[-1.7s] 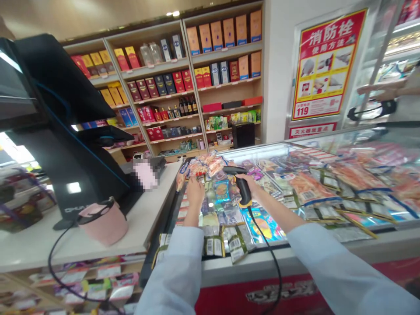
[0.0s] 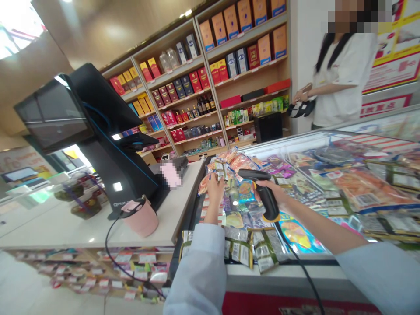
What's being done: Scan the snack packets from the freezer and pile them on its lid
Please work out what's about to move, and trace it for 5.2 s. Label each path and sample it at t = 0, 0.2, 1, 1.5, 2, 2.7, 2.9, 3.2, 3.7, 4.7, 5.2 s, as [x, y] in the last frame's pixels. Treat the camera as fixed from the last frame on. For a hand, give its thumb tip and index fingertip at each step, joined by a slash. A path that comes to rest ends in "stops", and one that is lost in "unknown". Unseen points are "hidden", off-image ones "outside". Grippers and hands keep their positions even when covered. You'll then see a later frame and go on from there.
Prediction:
black and yellow barcode scanner: [264, 192] [265, 193] [267, 192] [268, 188] [341, 172] outside outside [353, 169] [272, 182] [273, 190] [275, 186]
small silver and olive snack packet: [217, 170] [218, 168] [216, 169] [219, 173] [271, 180] [315, 187] [318, 189] hidden hidden hidden hidden
left hand: [223, 178]/[221, 176] [221, 176]/[219, 176] [221, 176]/[219, 176] [219, 174]/[220, 174] [279, 188]/[272, 187] [341, 201]/[312, 187] [287, 179]/[274, 174] [272, 182]/[268, 187] [218, 177]/[220, 179] [216, 180]/[217, 183] [215, 180]/[217, 181]
right hand: [257, 182]/[256, 189] [256, 185]/[255, 191] [259, 184]/[257, 189] [261, 179]/[258, 186] [334, 159]/[323, 166] outside/[416, 178] outside/[412, 171] [349, 156]/[336, 163] [267, 170]/[262, 179] [265, 181]/[262, 187] [269, 176]/[265, 184]

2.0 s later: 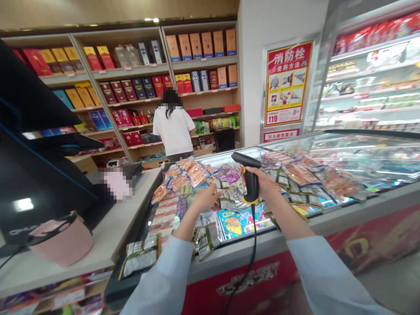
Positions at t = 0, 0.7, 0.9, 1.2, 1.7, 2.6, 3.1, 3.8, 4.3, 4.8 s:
black and yellow barcode scanner: [250, 177] [288, 182] [286, 180] [254, 174] [215, 186] [214, 192] [216, 189] [314, 185] [313, 194] [324, 193]
small silver and olive snack packet: [216, 185] [244, 188] [245, 189] hidden hidden hidden hidden hidden hidden hidden
small silver and olive snack packet: hidden hidden hidden hidden [173, 181] [172, 177] [169, 176] [242, 198] [246, 202] [250, 208]
left hand: [220, 191]/[216, 190] [255, 196]/[243, 188] [227, 183]/[220, 179] [219, 187]/[216, 191] [173, 185]/[175, 187] [171, 188]/[172, 190] [170, 187]/[172, 189] [237, 185]/[235, 186] unknown
right hand: [246, 168]/[243, 173] [287, 176]/[280, 179] [284, 172]/[277, 175] [252, 167]/[248, 171] [211, 176]/[208, 184] [209, 185]/[207, 190] [212, 182]/[210, 188] [313, 177]/[304, 180] [315, 183]/[307, 187] [326, 184]/[316, 187]

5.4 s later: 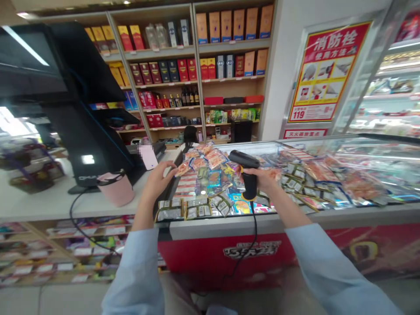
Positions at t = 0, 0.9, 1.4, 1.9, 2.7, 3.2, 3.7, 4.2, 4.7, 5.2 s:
black and yellow barcode scanner: [248, 173] [226, 175] [224, 179] [224, 179] [225, 181] [252, 167] [314, 181] [319, 186] [322, 185] [279, 162]
small silver and olive snack packet: hidden hidden [190, 162] [189, 161] [187, 161] [200, 154] [261, 179] [258, 185] stops
right hand: [244, 170]/[239, 169] [222, 165]/[220, 172] [219, 171]/[217, 176] [219, 171]/[218, 177] [219, 172]/[218, 177] [249, 159]/[245, 165] [318, 172]/[308, 176] [324, 176]/[314, 180] [327, 177]/[316, 180] [283, 151]/[272, 157]

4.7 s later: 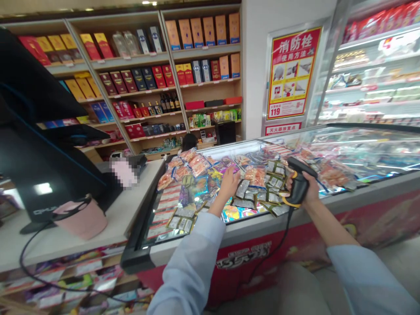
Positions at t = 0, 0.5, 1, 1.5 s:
black and yellow barcode scanner: [299, 181] [255, 165] [199, 185] [199, 188]
left hand: [238, 173]/[236, 167] [189, 159]/[192, 157] [178, 211]/[180, 208] [178, 220]/[176, 212]
right hand: [302, 173]/[293, 177] [257, 154]/[249, 161] [194, 175]/[194, 182] [195, 178]/[193, 185]

